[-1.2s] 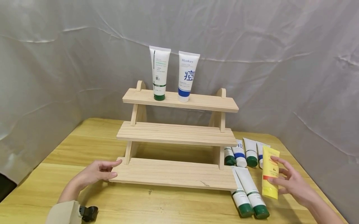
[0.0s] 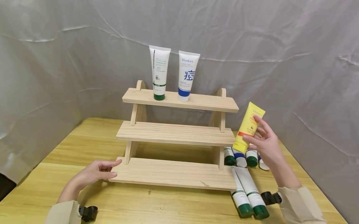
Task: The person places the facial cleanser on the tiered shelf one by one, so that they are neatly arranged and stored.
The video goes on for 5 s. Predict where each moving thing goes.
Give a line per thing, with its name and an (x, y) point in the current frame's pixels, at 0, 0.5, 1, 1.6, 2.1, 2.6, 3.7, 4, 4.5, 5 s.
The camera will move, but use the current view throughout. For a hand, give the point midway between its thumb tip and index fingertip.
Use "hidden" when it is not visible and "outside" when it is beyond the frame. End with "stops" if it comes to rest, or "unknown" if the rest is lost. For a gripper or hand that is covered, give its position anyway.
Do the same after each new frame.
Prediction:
yellow facial cleanser tube: (248, 128) (235, 113) (230, 95) (229, 84) (221, 83) (217, 82) (215, 80) stops
right hand: (249, 125) (235, 111) (230, 94) (225, 85) (217, 87) (213, 94) (211, 96) (217, 99) (226, 110) (230, 123)

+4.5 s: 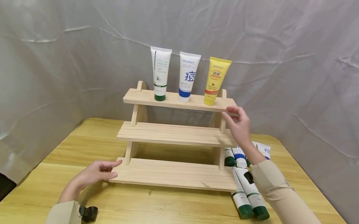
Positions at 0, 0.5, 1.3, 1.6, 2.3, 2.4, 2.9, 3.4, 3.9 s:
right hand: (226, 110) (231, 124) (245, 148) (249, 158) (251, 176) (251, 177) (251, 183) stops

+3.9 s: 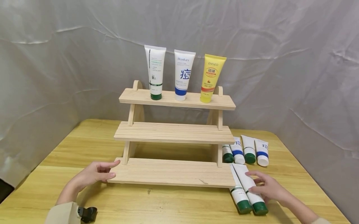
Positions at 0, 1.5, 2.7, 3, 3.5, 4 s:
white tube with green cap: (250, 189) (244, 161) (212, 139) (203, 134) (186, 123) (173, 113)
right hand: (248, 181) (244, 154) (212, 137) (206, 132) (189, 122) (175, 112)

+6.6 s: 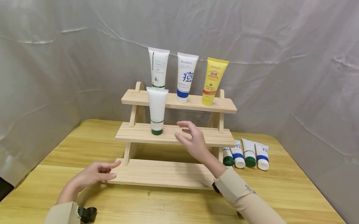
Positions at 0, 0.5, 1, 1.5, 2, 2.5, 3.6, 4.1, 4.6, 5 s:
white tube with green cap: (239, 194) (239, 194) (239, 194) (239, 194) (239, 194) (239, 194) (239, 194) (238, 194) (240, 194) (244, 188)
right hand: (177, 129) (188, 138) (201, 145) (212, 152) (221, 157) (230, 165) (236, 183) (235, 184) (236, 185) (243, 182)

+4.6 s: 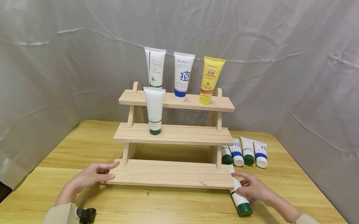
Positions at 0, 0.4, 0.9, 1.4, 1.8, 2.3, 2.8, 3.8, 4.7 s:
white tube with green cap: (238, 192) (242, 186) (245, 177) (245, 175) (247, 167) (241, 150) (228, 139) (193, 125) (182, 114)
right hand: (235, 183) (242, 180) (243, 172) (243, 168) (246, 162) (241, 147) (228, 137) (193, 123) (181, 114)

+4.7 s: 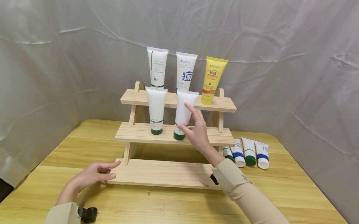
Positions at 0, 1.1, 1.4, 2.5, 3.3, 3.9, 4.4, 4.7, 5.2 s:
right hand: (182, 114) (186, 121) (189, 129) (213, 152) (240, 161) (259, 162) (265, 161) (267, 158) (266, 156)

